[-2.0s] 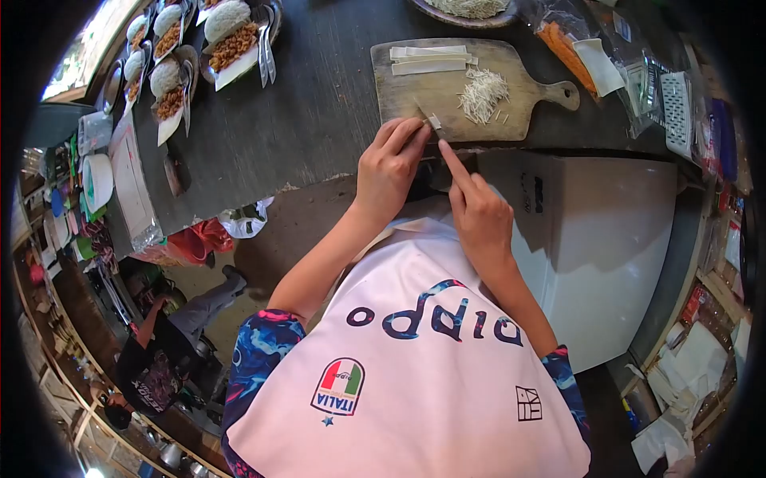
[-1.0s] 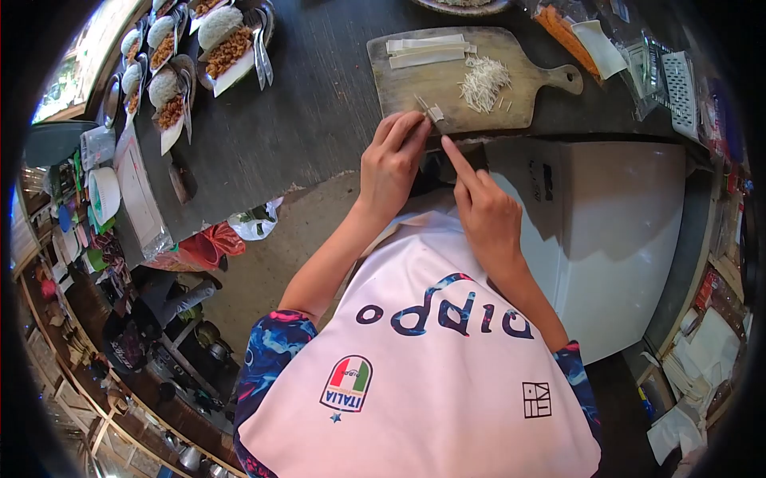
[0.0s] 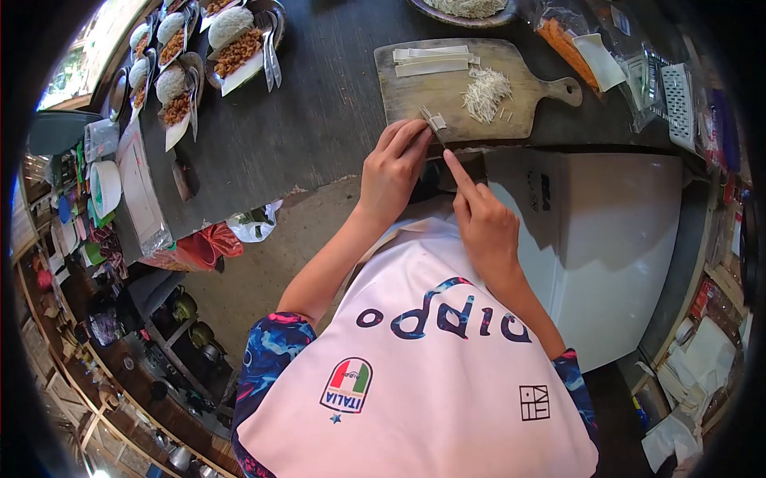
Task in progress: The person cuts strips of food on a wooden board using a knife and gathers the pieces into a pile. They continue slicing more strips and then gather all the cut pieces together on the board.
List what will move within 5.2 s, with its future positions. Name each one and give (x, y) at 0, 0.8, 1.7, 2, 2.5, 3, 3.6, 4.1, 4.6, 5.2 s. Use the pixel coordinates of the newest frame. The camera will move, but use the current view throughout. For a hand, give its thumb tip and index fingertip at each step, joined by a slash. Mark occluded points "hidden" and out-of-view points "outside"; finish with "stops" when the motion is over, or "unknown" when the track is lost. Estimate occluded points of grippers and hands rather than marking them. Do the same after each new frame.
small kitchen knife: (439, 140) (432, 132) (429, 132) (429, 133) (436, 146) (427, 135) (425, 132) (433, 147) (424, 137) (422, 135)
left hand: (423, 148)/(428, 130) (420, 151)/(426, 132) (419, 150)/(423, 133) (420, 148)/(423, 133) (419, 148)/(424, 133) (416, 151)/(420, 132) (413, 156)/(418, 134) stops
right hand: (458, 192)/(447, 150) (453, 184)/(441, 146) (449, 185)/(438, 146) (450, 186)/(440, 148) (454, 195)/(443, 156) (449, 185)/(436, 145) (446, 181)/(432, 140) (453, 195)/(439, 154) (449, 186)/(433, 147) (448, 186)/(432, 144)

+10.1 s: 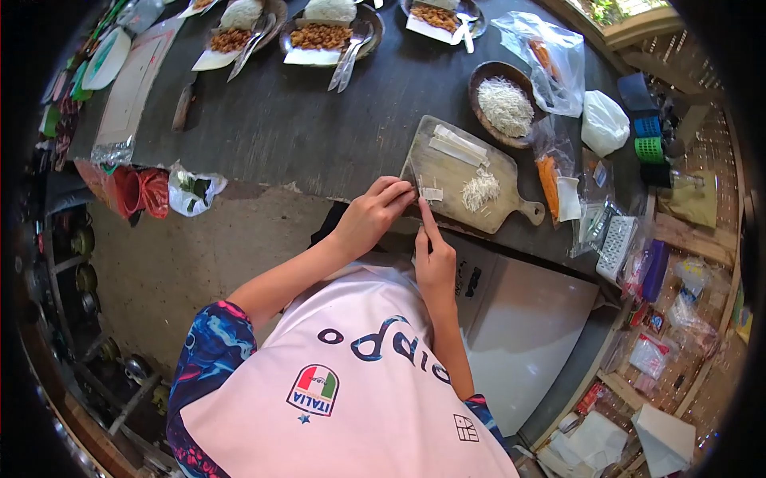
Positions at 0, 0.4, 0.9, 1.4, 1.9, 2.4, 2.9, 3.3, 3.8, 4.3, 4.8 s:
small kitchen knife: (419, 191) (443, 200) (455, 206) (450, 220) (453, 222) (450, 212) (451, 217) (451, 216) (451, 208) stops
short pale food strip: (416, 192) (411, 188) (428, 193) (444, 198) stops
left hand: (400, 212)/(412, 194) (402, 207)/(412, 191) (433, 210)/(445, 199) stops
right hand: (420, 233)/(424, 202) (444, 238)/(449, 210) (450, 244)/(457, 217) (443, 263)/(454, 232) (442, 264)/(455, 233) (438, 253)/(455, 222) (438, 258)/(452, 226) (438, 256)/(453, 225) (438, 248)/(456, 218) (433, 251)/(452, 220) (433, 252)/(449, 221)

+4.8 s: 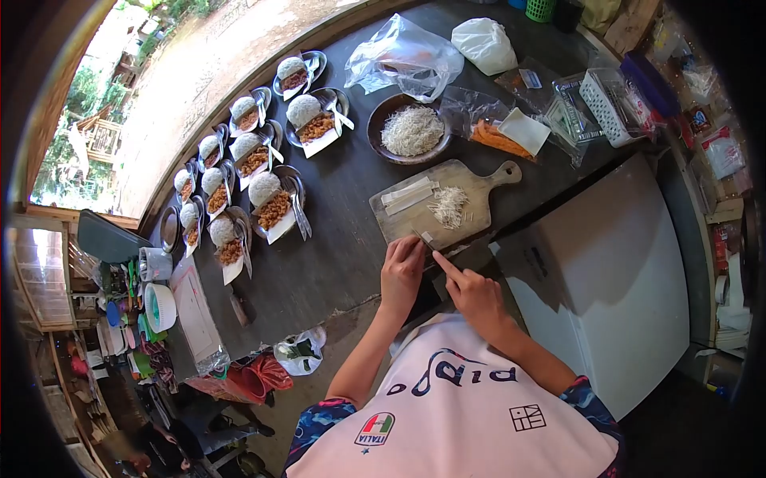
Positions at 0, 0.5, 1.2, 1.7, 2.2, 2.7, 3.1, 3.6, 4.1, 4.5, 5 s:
small kitchen knife: (429, 246) (424, 242) (421, 240) (425, 247) (421, 240) (424, 247) (422, 245) (416, 237) (441, 227) (434, 243) (431, 242)
left hand: (422, 253)/(421, 242) (421, 255)/(422, 243) (421, 255)/(420, 244) (421, 254)/(419, 244) (419, 254)/(418, 244) (419, 254)/(419, 245) (419, 254)/(418, 246) (418, 253)/(416, 244) (400, 217)/(395, 203) (406, 207)/(403, 199) (405, 206)/(403, 199)
right hand: (449, 281)/(436, 252) (445, 275)/(432, 247) (445, 275)/(431, 248) (445, 278)/(433, 252) (441, 271)/(428, 245) (445, 278)/(433, 253) (443, 275)/(431, 251) (440, 266)/(429, 244) (457, 253)/(448, 232) (451, 270)/(443, 247) (450, 270)/(441, 246)

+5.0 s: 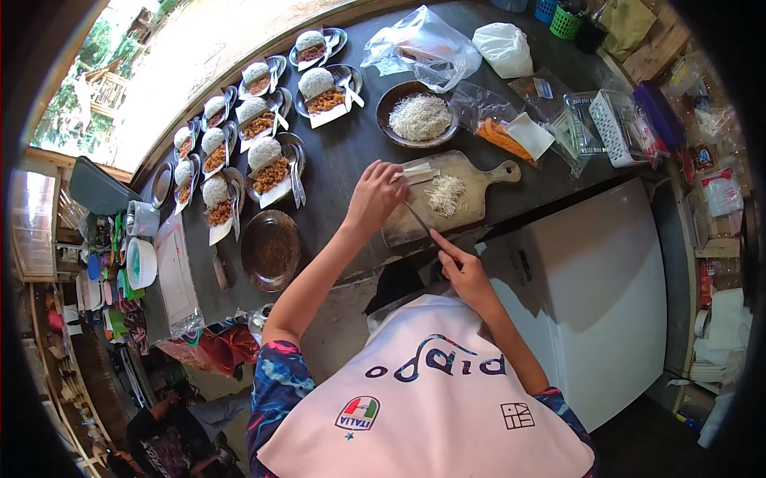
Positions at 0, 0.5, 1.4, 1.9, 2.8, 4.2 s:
long pale food strip: (415, 179) (414, 178) (406, 188) (412, 214) (409, 219) (401, 226)
left hand: (403, 187)/(403, 181) (405, 185)/(403, 177) (392, 197)/(394, 188) (410, 230)/(418, 215) (419, 250)/(418, 216) (422, 250)/(416, 216)

